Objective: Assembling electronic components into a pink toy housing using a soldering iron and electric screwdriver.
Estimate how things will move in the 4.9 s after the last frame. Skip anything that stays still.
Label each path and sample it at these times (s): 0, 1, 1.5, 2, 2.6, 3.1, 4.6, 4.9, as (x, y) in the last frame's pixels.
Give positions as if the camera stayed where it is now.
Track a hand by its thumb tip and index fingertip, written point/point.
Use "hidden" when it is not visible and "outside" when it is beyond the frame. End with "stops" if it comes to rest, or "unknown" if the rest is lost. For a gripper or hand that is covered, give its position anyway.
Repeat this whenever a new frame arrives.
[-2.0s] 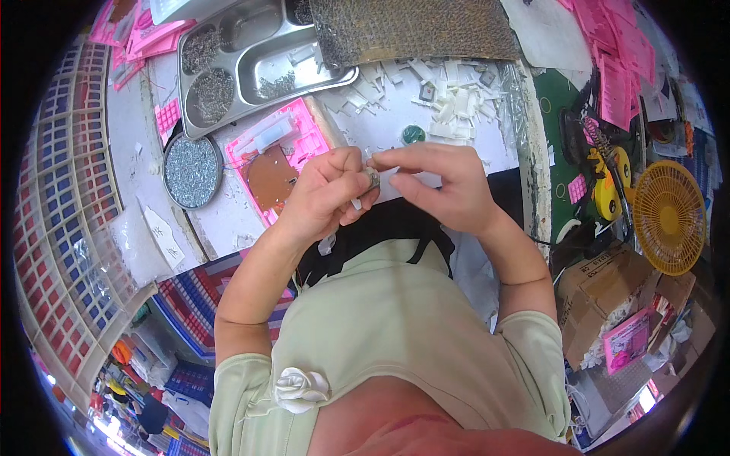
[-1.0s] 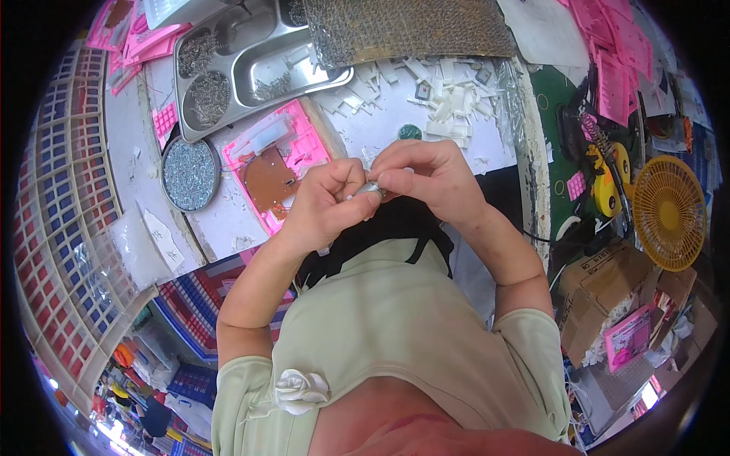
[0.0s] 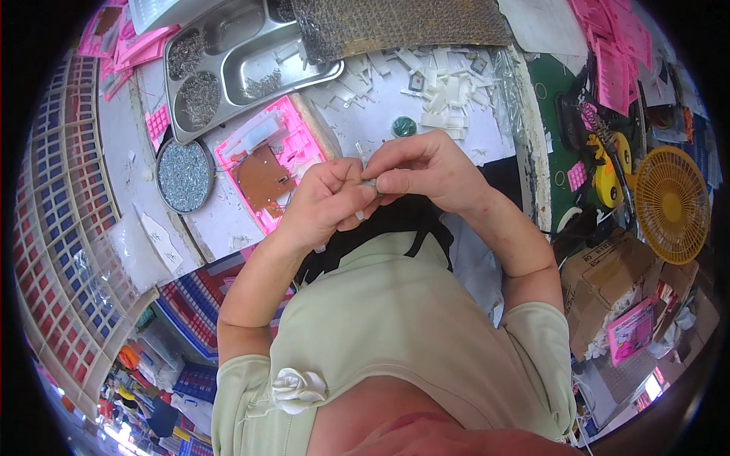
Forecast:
small grey square module: (371, 185) (386, 156) (442, 148) (447, 138) (414, 123) (376, 175) (356, 202) (347, 208)
left hand: (369, 190)/(347, 196) (384, 162)/(375, 174) (364, 39)/(355, 31) (363, 34)/(355, 31) (313, 168)/(317, 155) (347, 201)/(344, 175) (334, 208)/(325, 202) (332, 213)/(323, 205)
right hand: (378, 183)/(367, 178) (383, 181)/(377, 135) (436, 168)/(431, 127) (439, 156)/(438, 118) (420, 135)/(412, 110) (379, 196)/(358, 155) (368, 215)/(352, 195) (361, 217)/(342, 201)

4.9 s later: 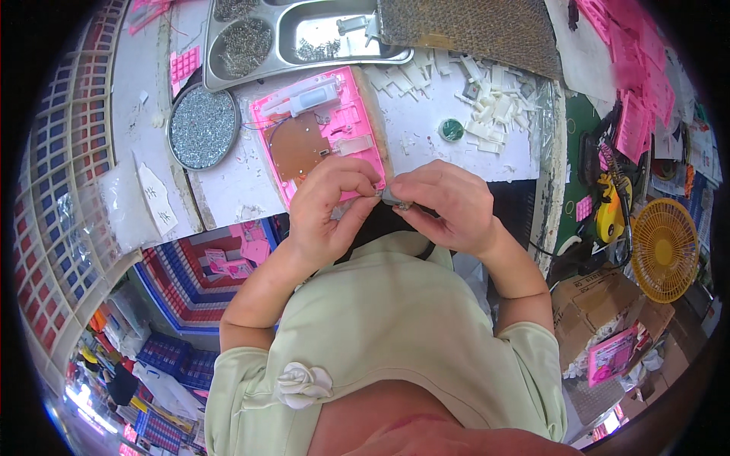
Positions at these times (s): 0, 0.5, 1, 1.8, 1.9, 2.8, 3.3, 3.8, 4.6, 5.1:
small grey square module: (394, 196) (364, 177) (356, 177) (379, 161) (390, 150) (354, 116) (352, 116) hidden hidden hidden
thin yellow wire: hidden hidden hidden hidden hidden hidden (286, 127) (294, 143) (303, 116) (286, 112)
left hand: (372, 198)/(369, 188) (353, 187)/(344, 181) (350, 187)/(341, 177) (331, 167)/(319, 151) (344, 147)/(337, 128) (302, 149)/(285, 121) (279, 143)/(273, 134) (286, 152)/(278, 140) (286, 136)/(281, 132) (265, 123)/(262, 116)
right hand: (401, 208)/(396, 188) (380, 187)/(371, 171) (377, 189)/(362, 173) (396, 170)/(386, 156) (405, 160)/(397, 144) (362, 123)/(358, 103) (365, 121)/(358, 104) (317, 130)/(303, 122) (332, 127)/(325, 118) (301, 115)/(292, 106)

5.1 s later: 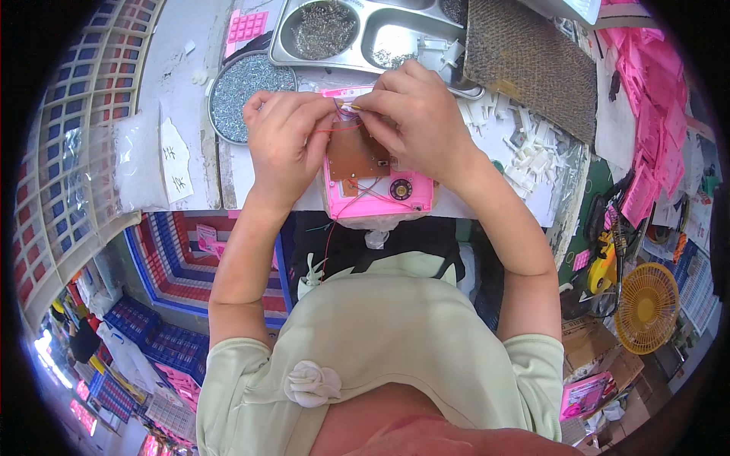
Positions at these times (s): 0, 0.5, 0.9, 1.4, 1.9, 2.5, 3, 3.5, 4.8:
black soldering iron: (618, 243) (618, 243) (618, 243) (618, 243) (618, 243) (618, 243) (618, 243) (617, 297) (492, 199)
thin yellow wire: (355, 111) (371, 151) hidden hidden hidden hidden hidden hidden hidden
thin blue wire: (346, 114) (378, 120) (405, 126) (395, 121) (386, 120) hidden hidden hidden hidden
left hand: (329, 115)/(332, 107) (312, 128)/(314, 123) (370, 152)/(386, 122) (371, 152)/(395, 134) (324, 130)/(319, 107) (395, 131)/(398, 125) (392, 130)/(391, 126) (394, 141)/(394, 137) (400, 146)/(400, 135)
right hand: (369, 118)/(363, 107) (376, 137)/(371, 129) (405, 137)/(406, 128) (411, 129)/(412, 118) (413, 130)/(412, 122) (461, 150)/(464, 143) (607, 269)/(602, 261) (612, 317)/(617, 312) (473, 196)/(491, 177)

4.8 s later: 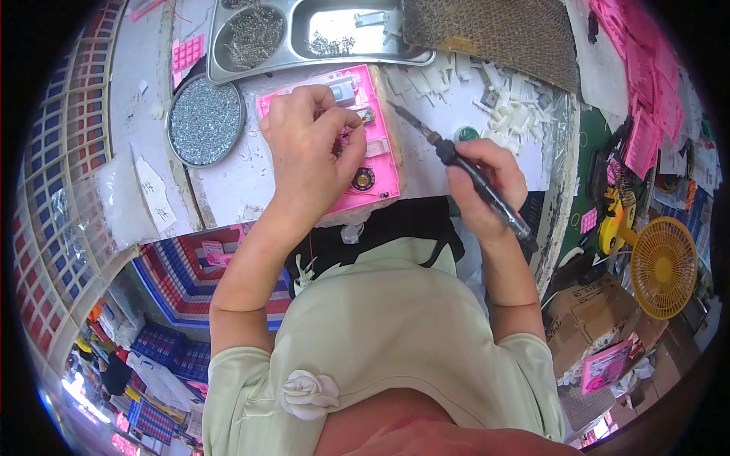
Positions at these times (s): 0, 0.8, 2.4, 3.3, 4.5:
black soldering iron: (468, 171) (450, 177) (447, 178) (445, 176) (439, 181)
right hand: (443, 172)/(457, 147) (429, 177)/(439, 155) (427, 171)/(440, 153) (424, 170)/(436, 151) (417, 170)/(426, 158)

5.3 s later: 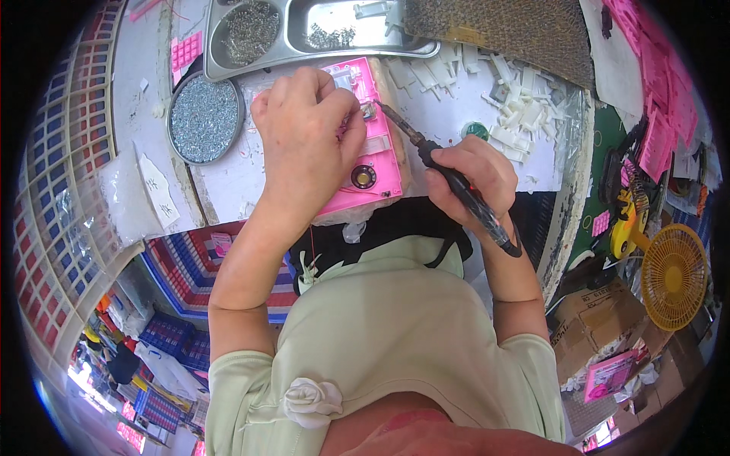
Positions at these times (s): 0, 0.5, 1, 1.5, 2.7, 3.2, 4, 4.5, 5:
black soldering iron: (449, 174) (445, 175) (444, 176) (463, 171) (479, 168) (470, 170) (492, 161) (490, 165) (466, 171)
left hand: (354, 117)/(348, 115) (354, 117)/(348, 113) (355, 117)/(351, 114) (355, 117)/(349, 113) (290, 146)/(275, 132) (278, 129)/(279, 120) (324, 112)/(322, 99) (297, 137)/(290, 124) (280, 154)/(267, 135)
right hand: (428, 167)/(442, 149) (424, 168)/(435, 149) (424, 164)/(429, 148) (440, 163)/(452, 143) (456, 160)/(471, 139) (443, 159)/(459, 140) (464, 154)/(486, 133) (465, 156)/(483, 137) (445, 159)/(453, 142)

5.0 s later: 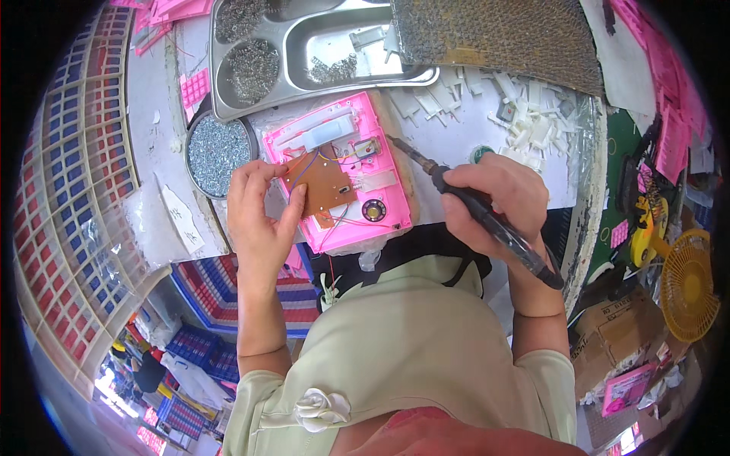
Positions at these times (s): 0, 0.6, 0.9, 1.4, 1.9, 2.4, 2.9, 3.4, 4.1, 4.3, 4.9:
black soldering iron: (470, 205) (446, 212) (442, 212) (447, 209) (506, 217) (517, 211) (511, 207) (487, 207) (484, 203) (498, 196) (519, 179)
left hand: (295, 188)/(280, 171) (281, 200)/(267, 187) (274, 200)/(261, 189) (274, 202)/(260, 191) (280, 183)/(254, 154) (285, 192)/(275, 202) (288, 204)/(283, 223) (278, 213)/(276, 233) (271, 203)/(255, 185) (345, 174)/(338, 150) (366, 162)/(363, 142)
right hand: (450, 193)/(454, 178) (420, 187)/(419, 174) (423, 189)/(414, 177) (423, 181)/(421, 166) (488, 207)/(503, 188) (499, 205)/(517, 185) (490, 203)/(508, 181) (461, 200)/(476, 177) (458, 198)/(472, 174) (472, 185)/(489, 167) (493, 180)/(514, 150)

